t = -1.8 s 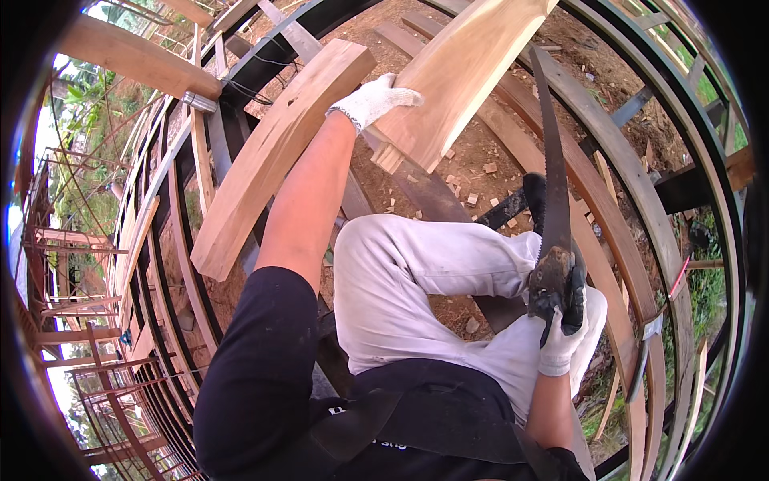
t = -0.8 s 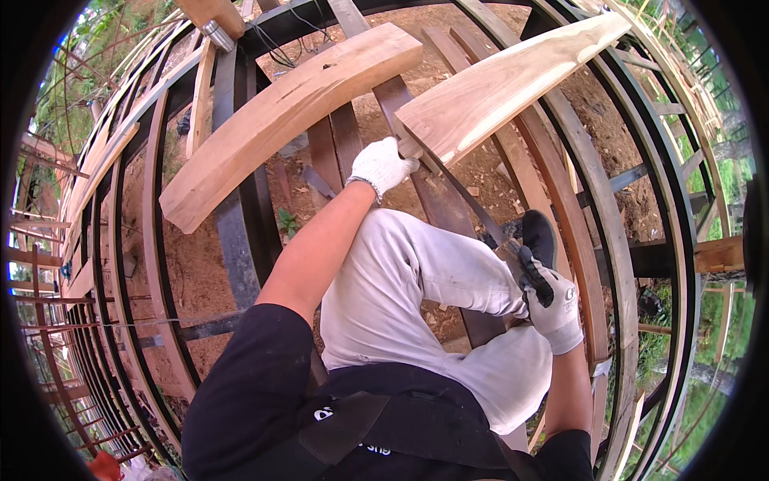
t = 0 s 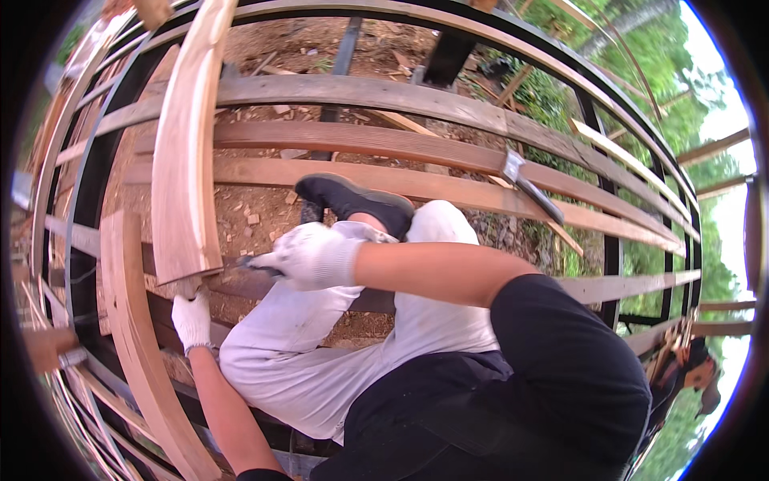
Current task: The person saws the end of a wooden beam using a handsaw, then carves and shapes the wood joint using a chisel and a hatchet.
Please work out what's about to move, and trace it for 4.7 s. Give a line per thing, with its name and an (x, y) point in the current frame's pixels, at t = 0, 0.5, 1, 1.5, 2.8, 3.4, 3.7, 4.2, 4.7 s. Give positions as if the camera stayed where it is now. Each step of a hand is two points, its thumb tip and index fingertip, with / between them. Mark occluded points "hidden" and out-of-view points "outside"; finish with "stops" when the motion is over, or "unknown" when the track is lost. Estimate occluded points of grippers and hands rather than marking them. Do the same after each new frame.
light wooden beam with tenon: (186, 138) (190, 130) (177, 189) (177, 183) (181, 188) (174, 176) (173, 171) (167, 190) (178, 158)
handsaw: (228, 272) (215, 273) (188, 289) (185, 292) (183, 284) (193, 294) (188, 292) (397, 151) (390, 118)
right hand: (281, 280)/(257, 264) (251, 278)/(243, 278) (265, 266)/(249, 255) (269, 266)/(254, 252) (261, 269)/(246, 256) (286, 260)/(266, 244) (279, 261)/(261, 242) (437, 171)/(435, 151) (420, 161)/(421, 140)

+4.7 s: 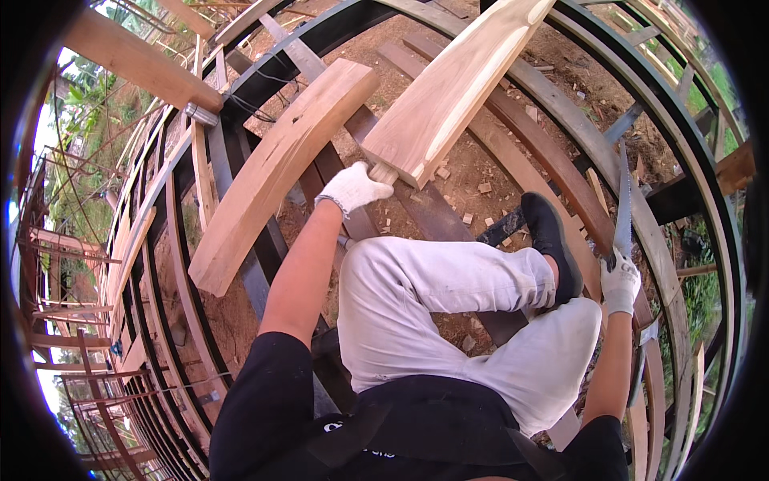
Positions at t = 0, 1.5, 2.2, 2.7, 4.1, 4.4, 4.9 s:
light wooden beam with tenon: (454, 87) (429, 85) (430, 83) (436, 65) (419, 104) (424, 102) (430, 84)
handsaw: (624, 216) (612, 227) (618, 218) (628, 230) (423, 193) (394, 175) (394, 179)
left hand: (386, 191)/(365, 174) (396, 183)/(388, 185) (388, 192)/(365, 178) (360, 193)/(343, 177) (391, 192)/(366, 190) (393, 190)/(369, 189) (392, 187)/(370, 184)
right hand: (604, 262)/(616, 248) (393, 121)/(443, 110) (598, 277)/(622, 255) (622, 269)/(636, 252) (500, 246)/(492, 221) (459, 221)/(455, 198) (474, 222)/(466, 197)

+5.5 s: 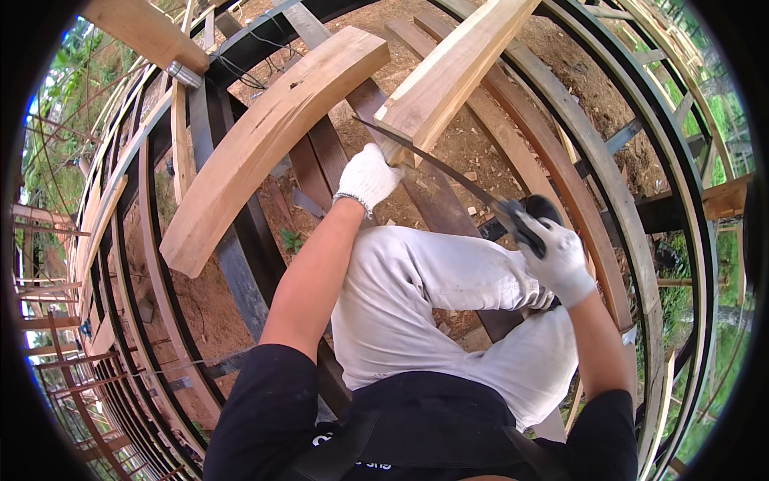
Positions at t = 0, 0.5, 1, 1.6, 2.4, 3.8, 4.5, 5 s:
light wooden beam with tenon: (454, 70) (452, 73) (462, 72) (511, 70) (463, 67) (453, 67) (450, 58) (455, 62)
handsaw: (459, 180) (486, 195) (576, 184) (576, 208) (560, 194) (442, 180) (448, 178) (434, 162)
left hand: (401, 167)/(375, 160) (399, 167)/(372, 158) (403, 163)/(382, 144) (447, 185)/(418, 177) (403, 176)/(375, 173) (402, 172)/(379, 176) (400, 167)/(379, 169) (405, 169)/(385, 169)
right hand: (519, 245)/(518, 216) (532, 262)/(527, 231) (581, 292)/(598, 247) (564, 303)/(580, 268) (572, 289)/(585, 252) (503, 235)/(498, 207) (513, 246)/(510, 215) (495, 220)/(492, 186)

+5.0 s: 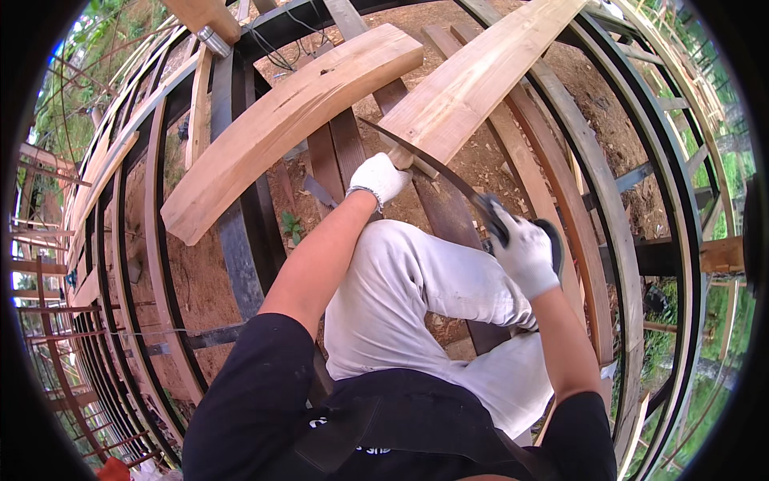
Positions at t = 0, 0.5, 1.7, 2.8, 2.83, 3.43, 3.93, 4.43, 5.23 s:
light wooden beam with tenon: (478, 78) (479, 88) (468, 97) (486, 102) (483, 101) (481, 102) (485, 103) (485, 100) (517, 125)
handsaw: (445, 172) (437, 168) (472, 214) (426, 165) (421, 166) (448, 188) (435, 177) (596, 234) (616, 287)
left hand: (413, 175)/(393, 171) (410, 173)/(389, 170) (401, 175)/(382, 176) (406, 179)/(388, 179) (404, 180)/(386, 181) (401, 180)/(385, 187) (408, 182)/(386, 189) (406, 182)/(388, 180) (405, 193)/(402, 181)
right hand: (494, 236)/(495, 203) (482, 223)/(482, 196) (515, 279)/(514, 247) (470, 223)/(467, 201) (471, 225)/(467, 202) (493, 251)/(493, 226) (480, 238)/(479, 214) (594, 303)/(613, 274) (580, 327)/(596, 315)

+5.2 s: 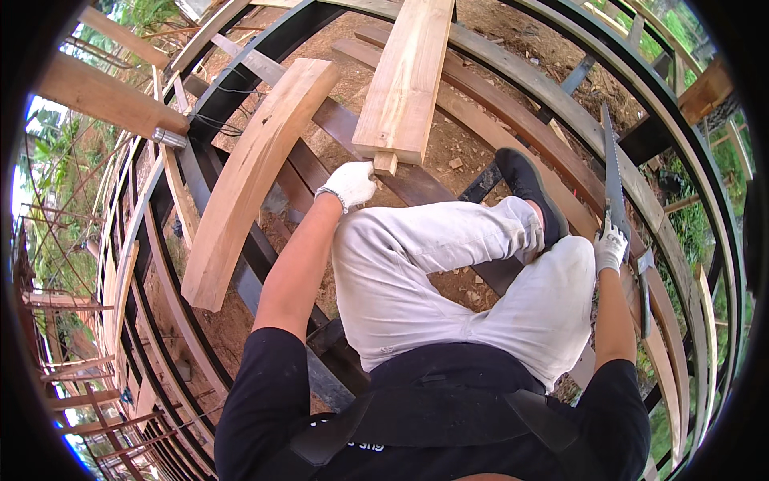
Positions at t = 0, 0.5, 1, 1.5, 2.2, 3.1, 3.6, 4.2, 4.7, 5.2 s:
light wooden beam with tenon: (406, 78) (406, 78) (406, 78) (482, 76) (473, 91) stops
handsaw: (614, 180) (611, 179) (611, 179) (612, 183) (615, 197) stops
hatchet: (644, 292) (644, 292) (644, 292) (644, 292) (640, 273) (648, 315) (626, 314) (619, 315) (620, 286) (620, 271)
wood-handled chisel: (301, 216) (301, 216) (301, 216) (301, 216) (301, 216) (307, 179) (311, 154) (581, 255) (555, 204) (549, 189)
left hand: (372, 183)/(366, 175) (393, 186)/(390, 177) (434, 197)/(422, 191) (472, 178)/(456, 184) (421, 151)/(417, 153) (333, 226)/(334, 214) (304, 176)/(301, 157) (587, 271)/(602, 250) (563, 213)/(569, 198) (556, 193)/(561, 181)
right hand: (598, 234)/(608, 215) (596, 232)/(610, 209) (593, 239)/(611, 214) (602, 243)/(620, 223) (635, 292)/(654, 277) (645, 310)/(642, 309) (615, 318)/(614, 310) (616, 311)/(613, 310) (613, 289)/(609, 278) (610, 274)/(607, 264)

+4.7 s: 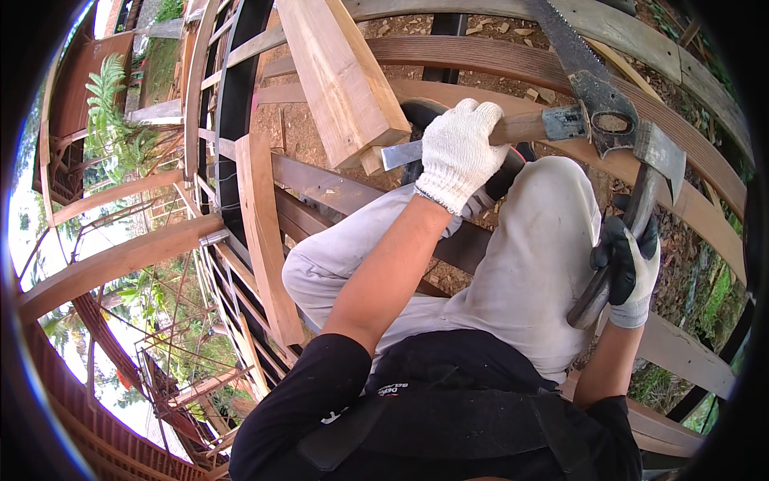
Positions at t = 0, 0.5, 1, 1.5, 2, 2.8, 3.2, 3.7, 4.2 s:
hatchet: (633, 216) (621, 196) (665, 168) (647, 159) (604, 150) (693, 166) (674, 160) (680, 169) (650, 139)
wood-handled chisel: (487, 135) (474, 118) (472, 113) (471, 113) (471, 111) (466, 109) (464, 110) (460, 109) (446, 113)
left hand: (503, 141)/(496, 117) (485, 117)/(478, 100) (484, 111)/(474, 94) (485, 112)/(475, 94) (483, 113)/(474, 94) (480, 108)/(470, 93) (476, 108)/(467, 94) (478, 105)/(468, 91) (459, 113)/(451, 97)
right hand: (621, 226)/(621, 199) (604, 206)/(605, 182) (651, 168)/(650, 149) (633, 160)/(632, 147) (606, 153)/(619, 132) (680, 158)/(680, 142) (663, 156)/(665, 141) (686, 145)/(687, 134) (639, 154)/(654, 132)

